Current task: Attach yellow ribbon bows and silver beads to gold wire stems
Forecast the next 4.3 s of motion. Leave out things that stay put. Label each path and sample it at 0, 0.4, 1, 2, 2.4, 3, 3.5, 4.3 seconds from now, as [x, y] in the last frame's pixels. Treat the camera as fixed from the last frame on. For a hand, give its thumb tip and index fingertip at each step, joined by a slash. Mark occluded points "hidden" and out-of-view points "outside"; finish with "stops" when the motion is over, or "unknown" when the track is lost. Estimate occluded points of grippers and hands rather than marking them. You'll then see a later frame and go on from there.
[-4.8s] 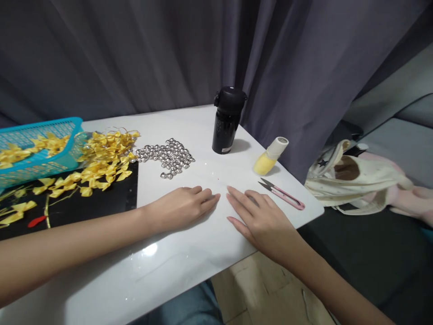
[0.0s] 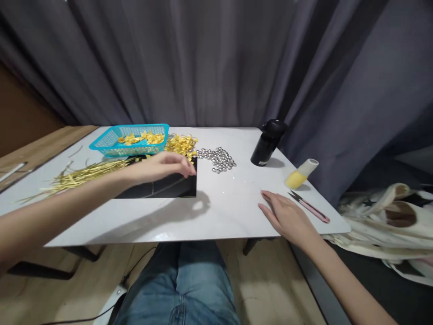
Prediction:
thin gold thread: hidden hidden hidden [246, 206] [249, 208] [255, 196] stops
left hand: [188, 171]/[183, 178] [250, 201]/[242, 207] [252, 199]/[243, 206] [249, 189]/[243, 205] stops
right hand: [261, 205]/[261, 194] [263, 204]/[260, 194] [264, 201]/[262, 194] [252, 204]/[251, 209] [262, 204]/[263, 210] [266, 193]/[267, 197] [269, 190]/[269, 195] [267, 207]/[260, 197]

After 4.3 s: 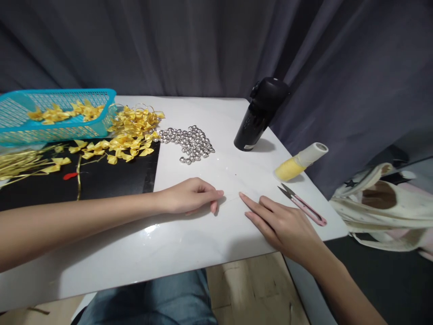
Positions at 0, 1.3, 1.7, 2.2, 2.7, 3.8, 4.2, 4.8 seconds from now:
thin gold thread: [232, 198] [234, 195] [233, 197] [242, 185] [224, 135] hidden hidden hidden
left hand: [228, 193]/[215, 213] [228, 192]/[214, 213] [228, 193]/[216, 214] [235, 177]/[233, 173] [228, 152]/[228, 174] outside/[83, 192] outside/[2, 228] unknown
right hand: [250, 214]/[241, 196] [249, 190]/[249, 191] [246, 190]/[249, 195] [257, 182]/[257, 188] [242, 119]/[248, 127] unknown

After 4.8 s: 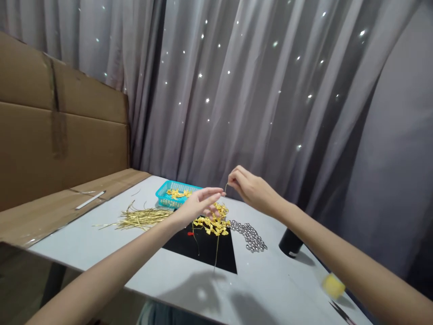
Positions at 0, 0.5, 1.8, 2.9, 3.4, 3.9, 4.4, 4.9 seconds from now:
thin gold thread: [222, 206] [219, 230] [218, 245] [220, 245] [222, 242] [217, 244] [216, 238] [216, 243]
left hand: [223, 195]/[223, 192] [222, 225]/[221, 232] [218, 249]/[217, 247] [220, 249]/[218, 251] [221, 246]/[218, 242] [219, 242]/[215, 246] [215, 233]/[216, 242] [216, 239]/[220, 241]
right hand: [231, 181]/[231, 186] [232, 218]/[229, 215] [224, 242]/[220, 241] [222, 240]/[222, 243] [227, 236]/[225, 237] [217, 246]/[215, 248] [219, 245]/[218, 245] [222, 245]/[221, 243]

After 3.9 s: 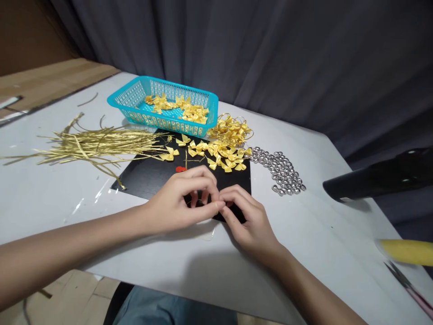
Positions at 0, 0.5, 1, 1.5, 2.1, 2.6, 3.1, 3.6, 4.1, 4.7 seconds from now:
thin gold thread: [221, 203] [219, 192] [220, 199] [224, 200] [221, 194] [219, 200] [221, 198] [223, 196] [225, 198] [223, 193]
left hand: [224, 204]/[216, 209] [219, 187]/[218, 204] [219, 193]/[229, 195] [224, 202]/[226, 205] [225, 193]/[220, 198] [222, 196]/[219, 199] [219, 201]/[217, 205] [220, 185]/[212, 190] [222, 189]/[220, 194] [210, 176]/[210, 177]
right hand: [220, 204]/[216, 207] [224, 202]/[222, 205] [231, 202]/[229, 203] [230, 204]/[226, 203] [211, 215]/[215, 189] [217, 205]/[221, 197] [220, 208]/[217, 210] [230, 196]/[230, 203] [234, 199]/[223, 199] [232, 195]/[227, 196]

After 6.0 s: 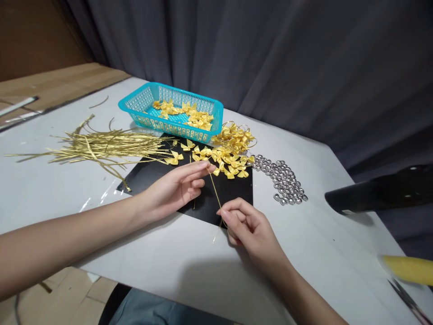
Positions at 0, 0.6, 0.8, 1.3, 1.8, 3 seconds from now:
left hand: [204, 166]/[211, 165] [205, 163]/[205, 163] [203, 162]/[205, 161] [199, 158]/[201, 156] [204, 168]/[205, 152] [204, 158]/[200, 157]

